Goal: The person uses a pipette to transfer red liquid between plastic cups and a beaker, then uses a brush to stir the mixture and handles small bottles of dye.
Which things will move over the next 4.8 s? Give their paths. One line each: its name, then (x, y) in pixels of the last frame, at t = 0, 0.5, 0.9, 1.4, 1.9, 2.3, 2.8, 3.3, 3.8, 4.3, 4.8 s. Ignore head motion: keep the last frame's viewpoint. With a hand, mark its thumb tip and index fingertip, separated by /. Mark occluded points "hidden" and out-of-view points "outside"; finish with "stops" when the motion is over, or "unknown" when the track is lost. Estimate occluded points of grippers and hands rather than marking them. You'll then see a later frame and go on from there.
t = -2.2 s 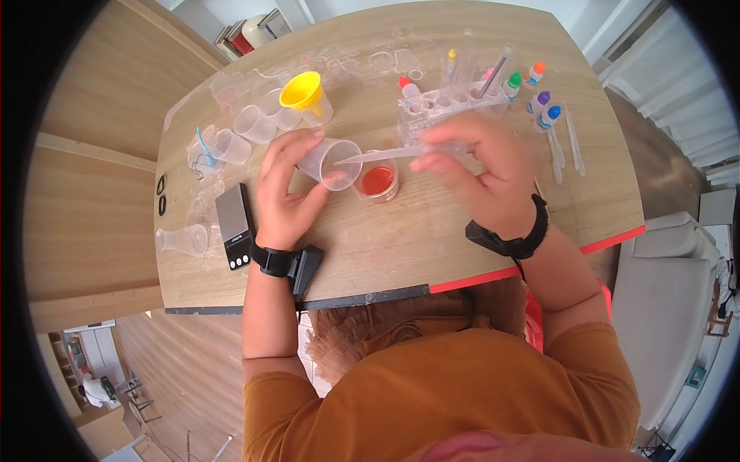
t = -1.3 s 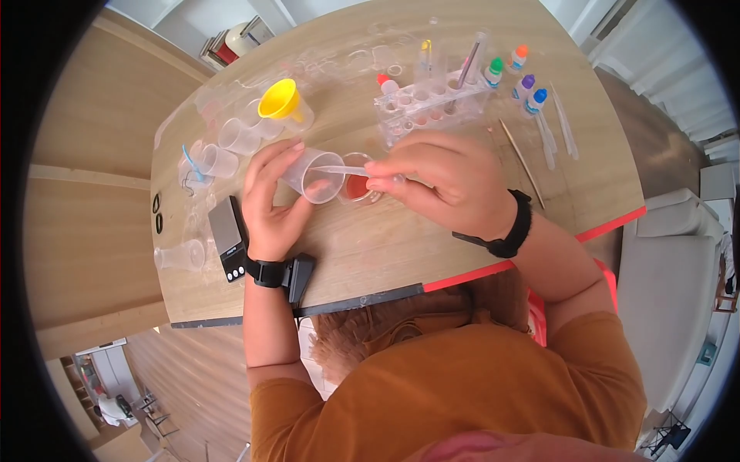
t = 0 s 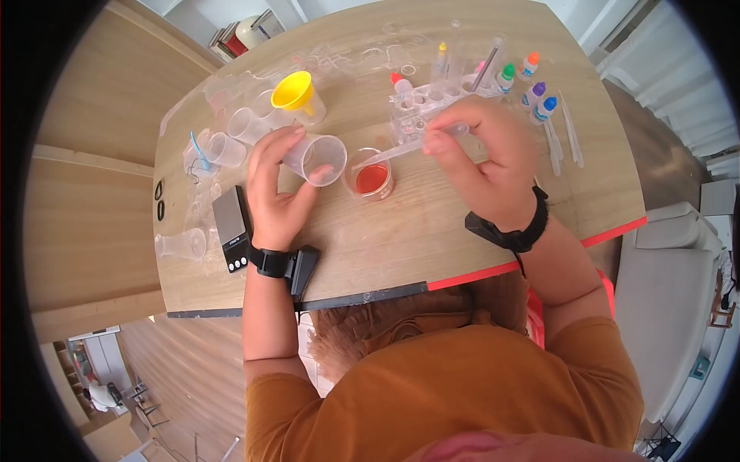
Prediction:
clear plastic pipette: (409, 148) (406, 156) (399, 146) (358, 189) (371, 165) (367, 173) (371, 170) (372, 167) (407, 143) (418, 150) (421, 155)
right hand: (427, 136)/(435, 128) (417, 144)/(429, 138) (422, 157)/(421, 137) (390, 204)/(374, 192) (395, 185)/(383, 168) (393, 190)/(381, 174) (394, 191)/(388, 179) (391, 190)/(386, 169) (427, 153)/(429, 130) (427, 146)/(442, 140) (429, 161)/(442, 145)

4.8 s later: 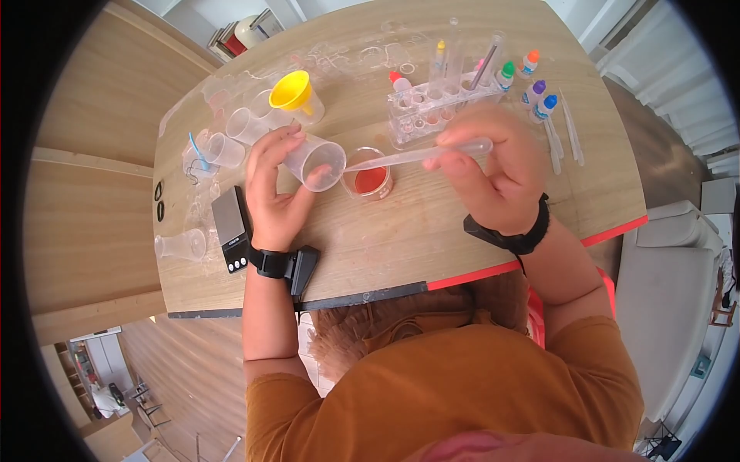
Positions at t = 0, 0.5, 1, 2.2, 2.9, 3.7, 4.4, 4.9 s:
clear plastic cup: (316, 162) (316, 163) (317, 164) (318, 165) (317, 146) (337, 146) (365, 184) (365, 184)
clear beaker of red liquid: (368, 174) (368, 174) (368, 174) (368, 174) (368, 174) (365, 175) (385, 168) (353, 213)
clear plastic pipette: (419, 155) (401, 163) (366, 168) (419, 152) (407, 153) (391, 171) (426, 134) (403, 207)
left hand: (322, 169)/(301, 136) (324, 169)/(301, 136) (325, 170)/(304, 137) (324, 170)/(306, 138) (332, 169)/(308, 134) (344, 188)/(320, 128) (355, 211)/(334, 130) (376, 239)/(353, 177)
right hand: (428, 161)/(440, 145) (414, 174)/(423, 151) (393, 186)/(381, 165) (442, 142)/(445, 131) (424, 137)/(431, 131) (384, 205)/(376, 107) (392, 205)/(385, 92) (370, 243)/(355, 122)

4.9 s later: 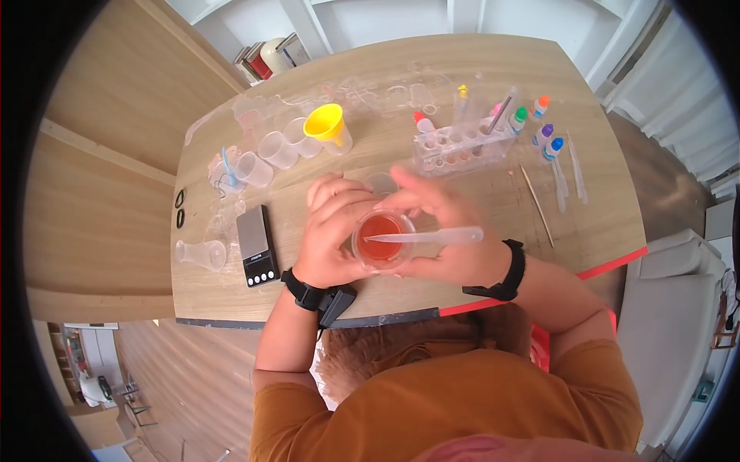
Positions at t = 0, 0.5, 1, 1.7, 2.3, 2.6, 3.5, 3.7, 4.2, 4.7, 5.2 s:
clear beaker of red liquid: (383, 239) (324, 172) (348, 189) (358, 195) (358, 194) (357, 193) (358, 192) (358, 192) (358, 193) (357, 192) (350, 183)
clear plastic pipette: (425, 237) (333, 161) (340, 149) (400, 214) (401, 199) (401, 204) (399, 214) (399, 214) (397, 208) (417, 191) (439, 180)
left hand: (398, 265)/(382, 208) (349, 195)/(333, 160) (366, 217)/(366, 181) (361, 208)/(340, 169) (359, 205)/(339, 161) (362, 206)/(343, 164) (361, 207)/(344, 165) (360, 208)/(344, 166) (365, 208)/(344, 165) (365, 207)/(344, 164) (350, 197)/(335, 159)
right hand: (395, 267)/(394, 161) (401, 240)/(415, 136) (403, 245)/(412, 145) (412, 237)/(400, 198) (416, 220)/(405, 193) (420, 215)/(411, 200) (414, 224)/(403, 210) (415, 225)/(399, 213) (416, 225)/(397, 205) (435, 201)/(427, 177) (462, 173)/(456, 159)

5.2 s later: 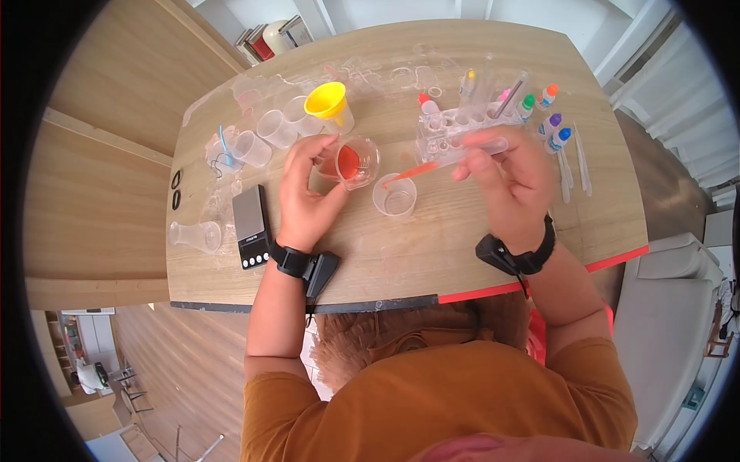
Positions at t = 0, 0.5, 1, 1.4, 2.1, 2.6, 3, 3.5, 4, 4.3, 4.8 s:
clear plastic pipette: (445, 161) (438, 168) (460, 162) (410, 175) (406, 179) (410, 173) (452, 159) (444, 170) (434, 177) (455, 166) (410, 171)
left hand: (350, 177)/(336, 137) (350, 179)/(339, 138) (353, 178)/(340, 139) (361, 183)/(343, 142) (364, 186)/(347, 144) (365, 185)/(346, 143) (361, 185)/(344, 142) (357, 182)/(343, 141) (359, 184)/(344, 142) stops
right hand: (469, 154)/(464, 139) (454, 165)/(460, 160) (471, 160)/(470, 152) (427, 187)/(424, 167) (424, 190)/(413, 172) (430, 184)/(421, 157) (475, 151)/(466, 136) (456, 162)/(462, 156) (441, 170)/(449, 163) (466, 160)/(463, 146) (427, 184)/(424, 161)

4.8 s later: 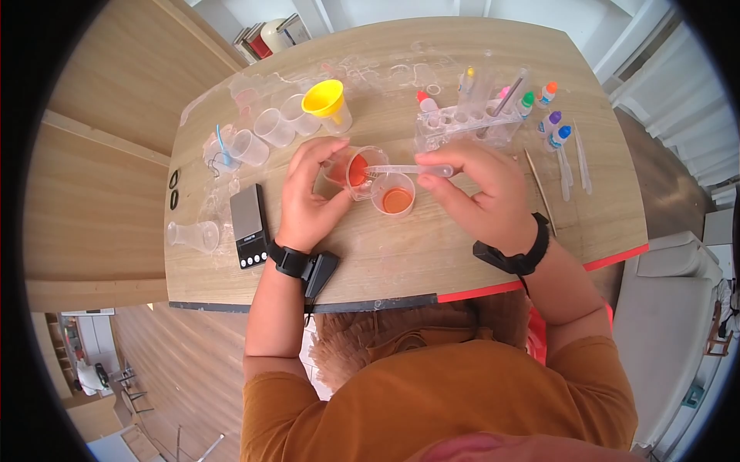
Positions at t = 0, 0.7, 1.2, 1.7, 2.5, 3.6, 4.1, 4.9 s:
right hand: (426, 182)/(422, 159) (421, 185)/(415, 160) (434, 178)/(431, 150) (430, 180)/(427, 162) (438, 178)/(439, 160) (430, 185)/(429, 169) stops

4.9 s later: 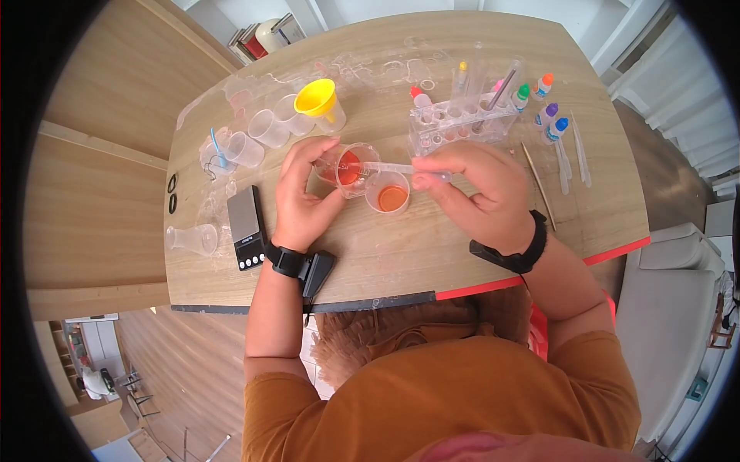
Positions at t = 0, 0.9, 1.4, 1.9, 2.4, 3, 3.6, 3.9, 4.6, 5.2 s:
clear plastic pipette: (400, 169) (398, 167) (399, 174) (393, 179) (394, 182) (403, 184) (402, 178) stops
right hand: (422, 182)/(419, 163) (419, 184)/(417, 165) (420, 189)/(414, 167) (417, 192)/(411, 174) (415, 199)/(411, 182) (419, 199)/(413, 187) (417, 192)/(408, 175) stops

